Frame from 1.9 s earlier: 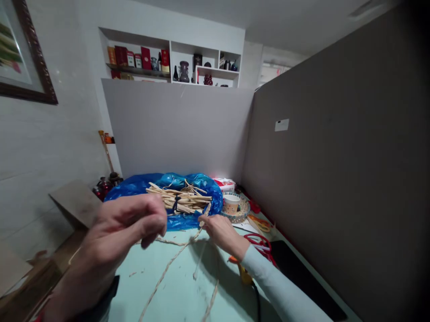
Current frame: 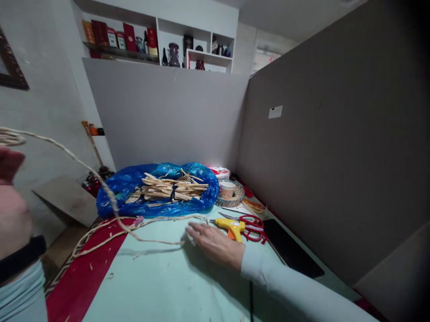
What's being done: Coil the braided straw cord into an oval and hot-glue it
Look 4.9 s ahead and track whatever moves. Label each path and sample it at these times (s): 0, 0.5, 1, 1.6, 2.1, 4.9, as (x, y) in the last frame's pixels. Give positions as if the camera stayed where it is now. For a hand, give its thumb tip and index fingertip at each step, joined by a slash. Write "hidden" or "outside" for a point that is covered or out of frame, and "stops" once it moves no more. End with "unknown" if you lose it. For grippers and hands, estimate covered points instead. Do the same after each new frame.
braided straw cord coil: hidden hidden (153, 170) (185, 177) (191, 188) (187, 196)
right hand: (192, 252)/(189, 241) (202, 261)/(198, 238) unknown

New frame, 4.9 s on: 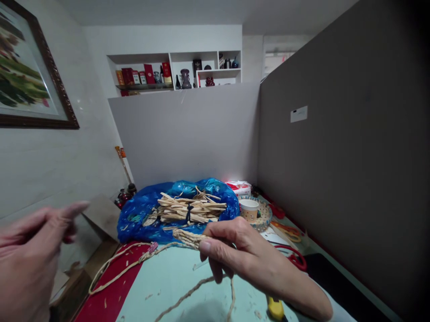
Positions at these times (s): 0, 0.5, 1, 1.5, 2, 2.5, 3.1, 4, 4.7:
braided straw cord coil: (191, 239) (194, 247) (194, 248) (192, 244) (202, 228) (196, 240) (199, 236) (199, 238) (193, 250)
right hand: (195, 241)/(211, 271) (187, 263)/(205, 287) (196, 260)/(200, 268) (209, 255)/(206, 254) (216, 228)/(212, 220) (216, 236)/(206, 228) (222, 227)/(220, 244) (211, 242)/(207, 227) (201, 246)/(196, 244)

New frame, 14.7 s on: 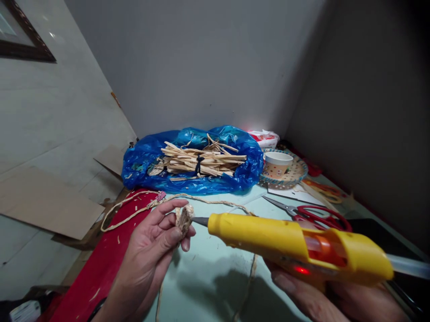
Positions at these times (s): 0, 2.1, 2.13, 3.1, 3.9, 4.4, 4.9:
braided straw cord coil: (183, 219) (188, 214) (188, 214) (188, 215) (204, 244) (228, 306) (249, 287)
yellow hot glue gun: hidden (286, 266) (283, 266) hidden (296, 230) (304, 237) (305, 223)
left hand: (188, 223)/(183, 200) (191, 219)/(186, 199) (191, 219)/(186, 199) (192, 217)/(180, 191) (204, 241)/(198, 229) (220, 284)/(223, 267) unknown

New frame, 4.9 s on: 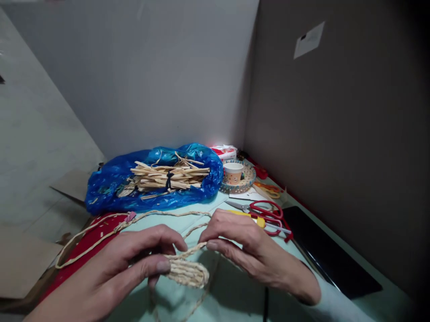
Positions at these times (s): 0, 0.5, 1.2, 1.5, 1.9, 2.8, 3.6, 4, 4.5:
braided straw cord coil: (185, 272) (184, 258) (186, 251) (184, 247) (187, 247) (190, 234) (188, 225) (190, 229) (192, 239)
right hand: (207, 246)/(196, 250) (216, 239)/(205, 247) (216, 236)/(215, 260) (212, 242)/(204, 249) (215, 240)/(202, 238) (215, 234)/(204, 226) (219, 233)/(202, 222) (216, 236)/(207, 224) (212, 236)/(200, 230)

